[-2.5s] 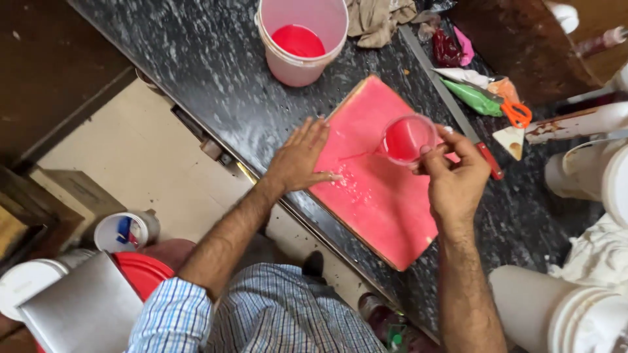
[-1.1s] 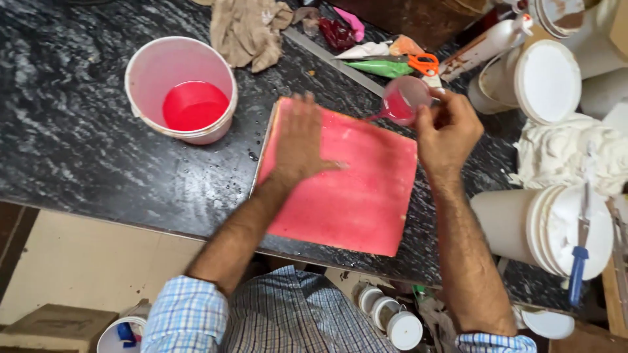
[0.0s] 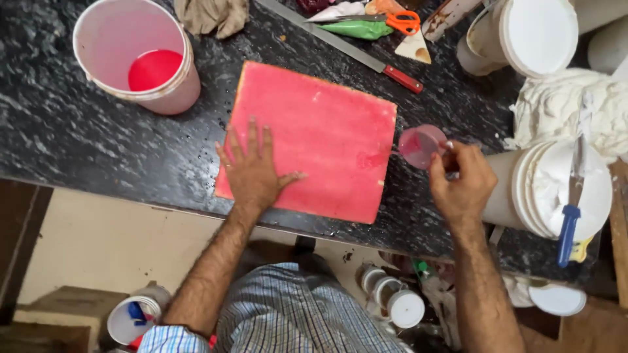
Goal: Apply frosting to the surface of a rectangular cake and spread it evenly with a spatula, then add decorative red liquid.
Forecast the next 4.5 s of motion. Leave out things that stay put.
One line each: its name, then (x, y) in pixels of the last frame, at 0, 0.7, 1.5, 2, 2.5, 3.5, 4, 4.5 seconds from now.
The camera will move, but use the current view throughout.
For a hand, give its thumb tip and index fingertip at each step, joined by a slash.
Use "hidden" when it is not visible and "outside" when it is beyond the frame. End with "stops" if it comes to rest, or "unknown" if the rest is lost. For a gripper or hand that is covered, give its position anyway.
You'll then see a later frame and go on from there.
white plastic syrup bucket: (138, 55) (138, 55) (224, 68) (274, 60) (277, 64) (138, 69) stops
small clear plastic cup: (423, 147) (408, 174) (273, 156) (303, 151) (305, 151) (300, 165) (293, 147) (298, 60)
left hand: (307, 181)/(271, 126) (164, 103)/(136, 122) (213, 130)/(174, 61) (250, 126)/(224, 53) (251, 128)/(226, 57) (238, 163)/(201, 133) (279, 188)/(235, 137) (279, 127)/(240, 76)
right hand: (436, 152)/(445, 144) (398, 188)/(400, 192) (288, 158)/(296, 145) (317, 158)/(324, 145) (321, 160)/(327, 145) (314, 170)/(318, 154) (309, 150)/(314, 132) (313, 65)/(317, 49)

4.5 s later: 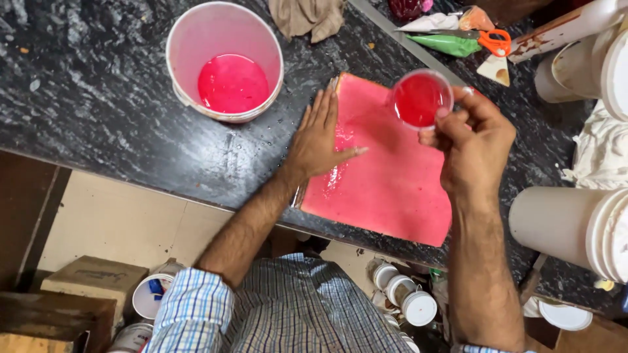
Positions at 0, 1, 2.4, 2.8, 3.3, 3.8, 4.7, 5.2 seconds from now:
small clear plastic cup: (422, 99) (468, 130) (554, 202) (526, 213) (568, 175) (508, 255) (390, 123) (480, 92)
left hand: (364, 153)/(331, 90) (382, 197)/(348, 126) (441, 254)/(441, 171) (434, 245)/(426, 171) (436, 273)/(453, 200) (355, 255)/(348, 182) (358, 186)/(329, 120) (384, 149)/(348, 89)
right hand: (442, 110)/(447, 92) (485, 144)/(493, 125) (575, 217)/(591, 201) (544, 230)/(558, 215) (586, 188)/(598, 179) (523, 269)/(537, 260) (404, 134)/(416, 121) (491, 103)/(508, 94)

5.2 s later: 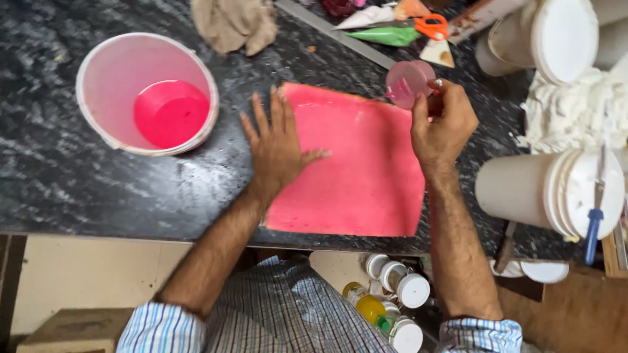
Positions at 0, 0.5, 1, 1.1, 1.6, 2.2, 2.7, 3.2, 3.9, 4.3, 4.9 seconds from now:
white plastic syrup bucket: (149, 94) (149, 94) (120, 93) (102, 91) (245, 105) (345, 97) (343, 114) (144, 83) (163, 98) stops
small clear plastic cup: (409, 84) (454, 109) (389, 156) (361, 159) (302, 184) (348, 174) (353, 176) (369, 181) (384, 121) (445, 177) (353, 128)
left hand: (333, 153)/(285, 99) (341, 204)/(306, 137) (112, 120)/(92, 141) (116, 132)/(119, 114) (242, 185)/(172, 127) (313, 174)/(295, 114) (318, 173)/(283, 111) (157, 122)/(134, 96) (325, 171)/(265, 116) (369, 263)/(363, 191) (308, 179)/(263, 112)
right hand: (422, 94)/(435, 83) (458, 124)/(468, 127) (401, 159)/(408, 168) (379, 163)/(388, 160) (320, 191)/(326, 173) (366, 184)/(367, 169) (371, 186)/(373, 169) (385, 190)/(389, 173) (403, 131)/(404, 114) (464, 186)/(470, 169) (373, 134)/(377, 117)

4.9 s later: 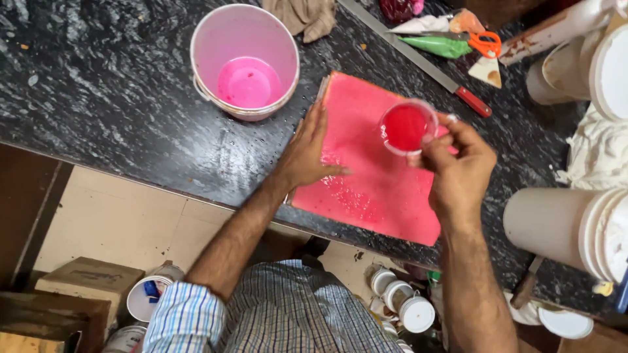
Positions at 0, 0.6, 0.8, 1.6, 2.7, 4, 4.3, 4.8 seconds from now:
white plastic syrup bucket: (245, 62) (245, 62) (245, 62) (245, 62) (245, 62) (245, 62) (247, 74) (390, 93)
small clear plastic cup: (408, 127) (481, 96) (528, 120) (505, 249) (410, 88) (488, 164) (484, 176) (413, 196)
left hand: (350, 174)/(320, 104) (399, 145)/(365, 85) (434, 175)/(414, 106) (335, 241)/(320, 179) (354, 163)/(320, 101) (210, 86)/(168, 86) (229, 98)/(203, 74) (350, 157)/(341, 92)
right hand: (427, 136)/(434, 120) (499, 104)/(505, 90) (548, 129)/(554, 117) (519, 263)/(532, 248) (427, 101)/(436, 84) (501, 176)/(516, 173) (500, 185)/(514, 180) (430, 204)/(435, 194)

